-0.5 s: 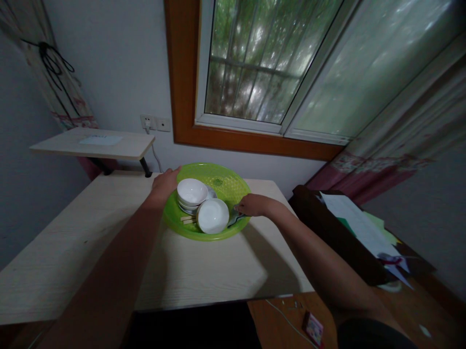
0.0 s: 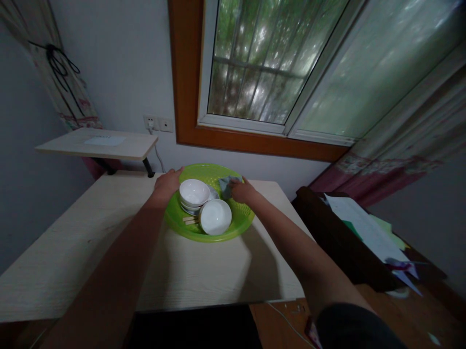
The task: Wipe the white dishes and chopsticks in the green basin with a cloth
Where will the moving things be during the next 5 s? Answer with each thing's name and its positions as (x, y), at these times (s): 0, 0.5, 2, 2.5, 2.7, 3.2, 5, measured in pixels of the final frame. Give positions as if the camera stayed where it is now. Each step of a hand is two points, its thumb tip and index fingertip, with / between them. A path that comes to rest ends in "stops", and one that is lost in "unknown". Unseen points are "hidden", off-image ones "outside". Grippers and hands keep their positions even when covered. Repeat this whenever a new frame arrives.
gray cleaning cloth: (226, 186) (214, 176) (218, 175) (217, 175) (218, 176) (219, 175) hidden
right hand: (234, 195)/(229, 198) (222, 186)/(214, 183) stops

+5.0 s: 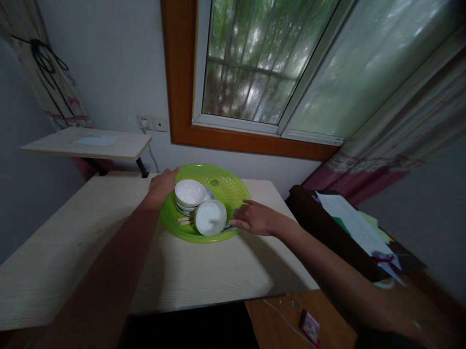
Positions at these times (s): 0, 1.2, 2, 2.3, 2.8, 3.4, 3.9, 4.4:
gray cleaning cloth: hidden (233, 216) (234, 216) (234, 215) (235, 214) (234, 195) (228, 226) (236, 199)

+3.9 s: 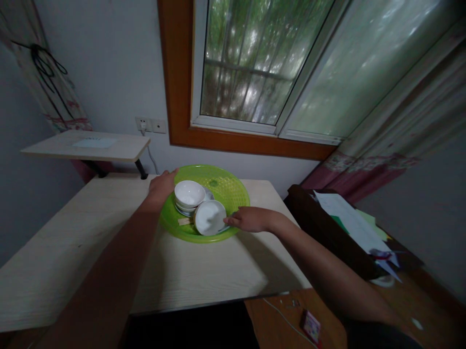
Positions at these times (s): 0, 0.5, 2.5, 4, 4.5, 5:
gray cleaning cloth: (226, 226) (235, 199) (232, 189) (235, 197) (234, 197) (239, 214)
left hand: (175, 181)/(177, 169) (176, 181)/(178, 169) (175, 183)/(177, 169) (165, 195)/(166, 180) (167, 185)/(167, 175) (174, 190)/(173, 184)
right hand: (223, 221)/(233, 229) (232, 205)/(238, 210) (232, 198)/(233, 200) (233, 201)/(234, 203) (231, 204)/(234, 205) (234, 228)/(237, 227)

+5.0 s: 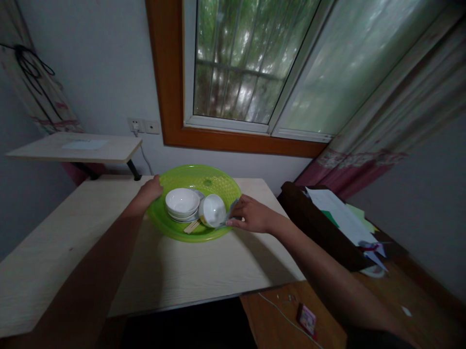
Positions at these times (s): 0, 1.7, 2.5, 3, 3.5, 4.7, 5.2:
gray cleaning cloth: (232, 211) (241, 199) (228, 190) (238, 207) (227, 188) (226, 187) (236, 201)
right hand: (226, 225)/(229, 224) (235, 201)/(235, 197) (245, 184)/(222, 193) (255, 201)/(240, 198) (243, 183)/(225, 184) (242, 182)/(225, 183) (249, 196)/(236, 193)

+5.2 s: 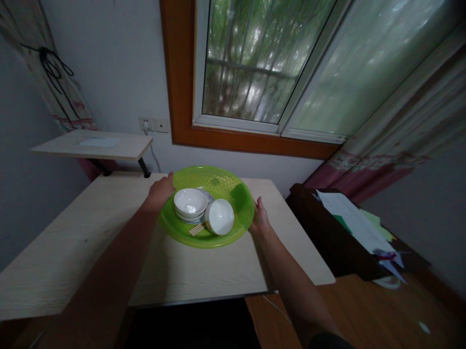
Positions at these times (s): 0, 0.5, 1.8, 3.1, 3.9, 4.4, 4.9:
gray cleaning cloth: (244, 202) (239, 191) (233, 192) (237, 188) (244, 206) (241, 200) (248, 198)
right hand: (257, 197)/(244, 193) (254, 189)/(239, 187) (251, 186)/(232, 189) (253, 186)/(237, 186) (252, 201)/(243, 197) (238, 196)/(232, 192) (248, 198)/(245, 193)

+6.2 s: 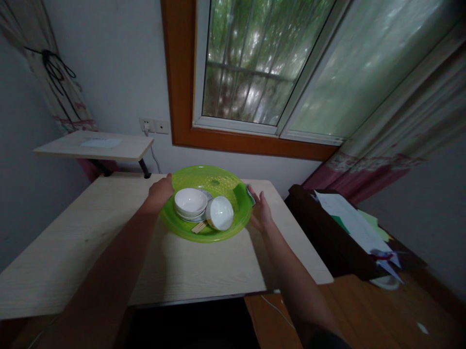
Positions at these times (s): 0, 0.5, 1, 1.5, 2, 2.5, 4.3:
right hand: (259, 190)/(249, 187) (245, 188)/(238, 186) (251, 199)/(243, 195) (252, 187)/(239, 186) (253, 196)/(241, 194) (251, 187)/(235, 186) (253, 199)/(241, 195)

